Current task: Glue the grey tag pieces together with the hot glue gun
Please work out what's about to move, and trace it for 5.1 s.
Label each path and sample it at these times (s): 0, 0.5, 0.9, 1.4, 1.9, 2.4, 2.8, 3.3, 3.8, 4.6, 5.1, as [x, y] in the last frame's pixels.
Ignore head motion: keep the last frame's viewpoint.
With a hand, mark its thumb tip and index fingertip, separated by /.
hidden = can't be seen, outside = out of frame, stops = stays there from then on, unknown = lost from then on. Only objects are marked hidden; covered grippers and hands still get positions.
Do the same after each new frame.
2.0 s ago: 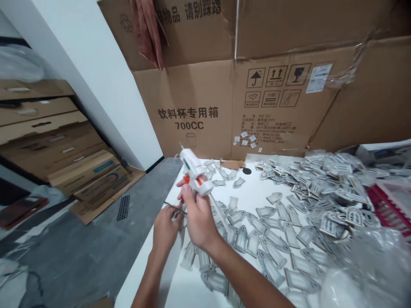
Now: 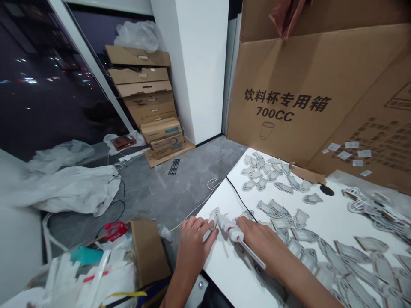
white hot glue gun: [229, 227] [230, 229] [230, 210] [269, 191] [245, 224] [235, 230] [234, 228] [235, 225] [257, 211] [301, 183] [240, 226]
grey fish-shaped tag piece: [211, 223] [212, 225] [211, 227] [220, 228] [213, 227] [212, 229] [212, 229] [212, 229] [213, 228] [237, 223] hidden
left hand: [214, 228]/[215, 226] [214, 228]/[216, 226] [214, 228]/[216, 227] [214, 234]/[221, 221] [217, 230]/[218, 221] [217, 230]/[219, 227] [217, 230]/[219, 227] [217, 230]/[219, 228] [218, 230]/[219, 227] [241, 224]/[246, 223] [211, 232]/[215, 229]
right hand: [256, 242]/[242, 239] [251, 243]/[241, 239] [238, 219]/[239, 225] [263, 201]/[266, 212] [252, 230]/[251, 238] [246, 240]/[242, 241] [246, 236]/[245, 242] [243, 232]/[245, 240] unknown

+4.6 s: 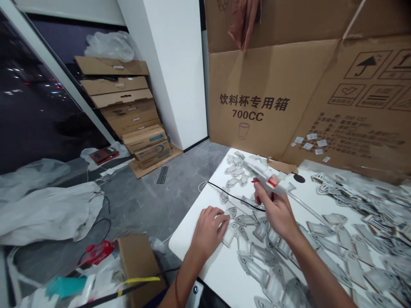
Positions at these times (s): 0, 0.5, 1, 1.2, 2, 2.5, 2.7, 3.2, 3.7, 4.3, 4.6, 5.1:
white hot glue gun: [267, 176] [222, 224] [216, 229] [215, 230] [208, 209] [240, 176] [235, 188] [223, 220] stops
grey fish-shaped tag piece: hidden [199, 229] [198, 231] [198, 230] [199, 233] [213, 232] [216, 234] [202, 230] stops
left hand: [225, 222]/[230, 221] [197, 235]/[201, 231] [198, 236]/[200, 233] [198, 235]/[201, 233] [197, 235]/[202, 233] [204, 241]/[209, 223] [206, 239]/[215, 219] [200, 235]/[205, 226] stops
right hand: [255, 184]/[259, 191] [227, 226]/[231, 232] [226, 232]/[225, 237] [229, 232]/[225, 237] [215, 211]/[220, 217] [235, 183]/[236, 187] [232, 197]/[233, 199] [228, 225]/[233, 233] [226, 226]/[230, 234] [227, 228]/[229, 236] stops

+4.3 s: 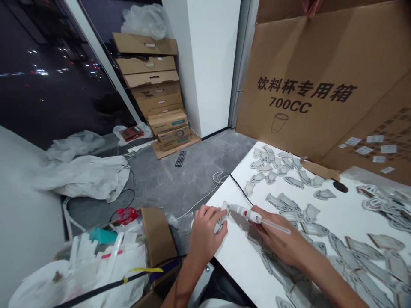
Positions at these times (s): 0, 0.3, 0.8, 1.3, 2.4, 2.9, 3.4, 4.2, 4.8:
white hot glue gun: [246, 213] [247, 212] [245, 211] [238, 190] outside [386, 147] [253, 192] [238, 214] [238, 215]
grey fish-shaped tag piece: [222, 218] [222, 218] [222, 218] [224, 215] [247, 184] [250, 189] stops
grey fish-shaped tag piece: hidden hidden hidden hidden hidden [270, 202] [219, 212] [216, 216] [216, 215]
left hand: [224, 221]/[229, 213] [224, 221]/[229, 213] [223, 221]/[228, 213] [223, 220]/[231, 211] [258, 190]/[262, 184] [267, 205]/[271, 201] [220, 218]/[222, 215] [216, 220]/[220, 217] [217, 222]/[220, 218]
right hand: [254, 220]/[254, 228] [256, 222]/[252, 224] [254, 222]/[250, 226] [246, 197]/[249, 202] outside [369, 157]/[346, 160] [256, 202]/[251, 211] [244, 222]/[247, 231] [247, 226]/[245, 230]

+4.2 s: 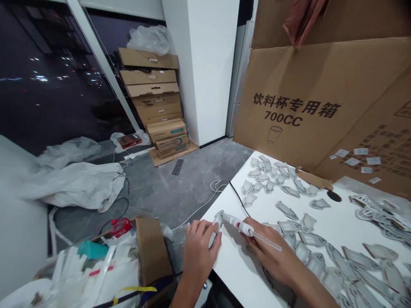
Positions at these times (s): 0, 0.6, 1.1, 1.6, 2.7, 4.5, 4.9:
white hot glue gun: [239, 224] [239, 226] [239, 227] hidden [244, 232] hidden [403, 186]

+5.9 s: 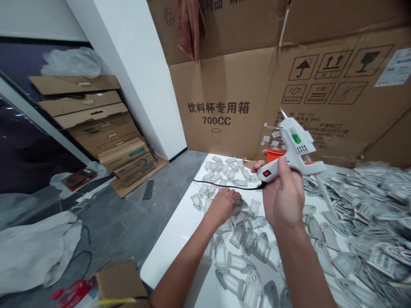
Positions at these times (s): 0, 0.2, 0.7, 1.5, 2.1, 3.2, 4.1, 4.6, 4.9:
white hot glue gun: [295, 145] [284, 145] [186, 216] [188, 242] [190, 243] [191, 174] [194, 243] stops
grey fish-shaped tag piece: [239, 204] [229, 213] [171, 249] [169, 255] [170, 254] [173, 250] [174, 256] stops
left hand: [236, 203]/[243, 200] [225, 218]/[229, 213] [172, 258]/[176, 248] [170, 261]/[173, 254] [171, 260]/[174, 255] [174, 259]/[178, 252] [178, 259]/[178, 255] stops
right hand: [282, 154]/[273, 151] [270, 157]/[262, 155] [186, 228]/[189, 234] [194, 254]/[186, 256] [198, 255]/[194, 263] [183, 189]/[188, 190] [199, 253]/[196, 256] [202, 257]/[198, 260] [202, 257]/[197, 260]

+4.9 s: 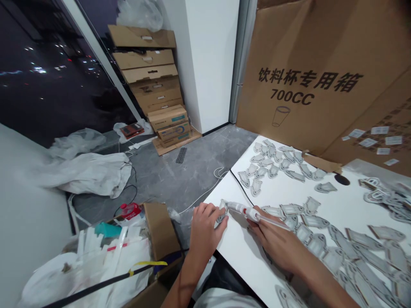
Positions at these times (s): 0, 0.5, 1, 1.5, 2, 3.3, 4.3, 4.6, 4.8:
white hot glue gun: [245, 210] [244, 208] [233, 191] outside outside [261, 184] [240, 214] stops
grey fish-shaped tag piece: [222, 214] [221, 215] [221, 213] [230, 209] [279, 182] hidden hidden hidden hidden
left hand: [225, 217]/[226, 213] [225, 217]/[226, 214] [225, 216]/[227, 213] [232, 211]/[233, 209] [280, 185]/[285, 182] [227, 216]/[225, 210] [220, 214]/[221, 213] stops
right hand: [254, 223]/[244, 224] [250, 218]/[246, 225] [242, 191]/[245, 195] outside/[404, 163] outside [258, 191]/[248, 198] [251, 225]/[248, 232] stops

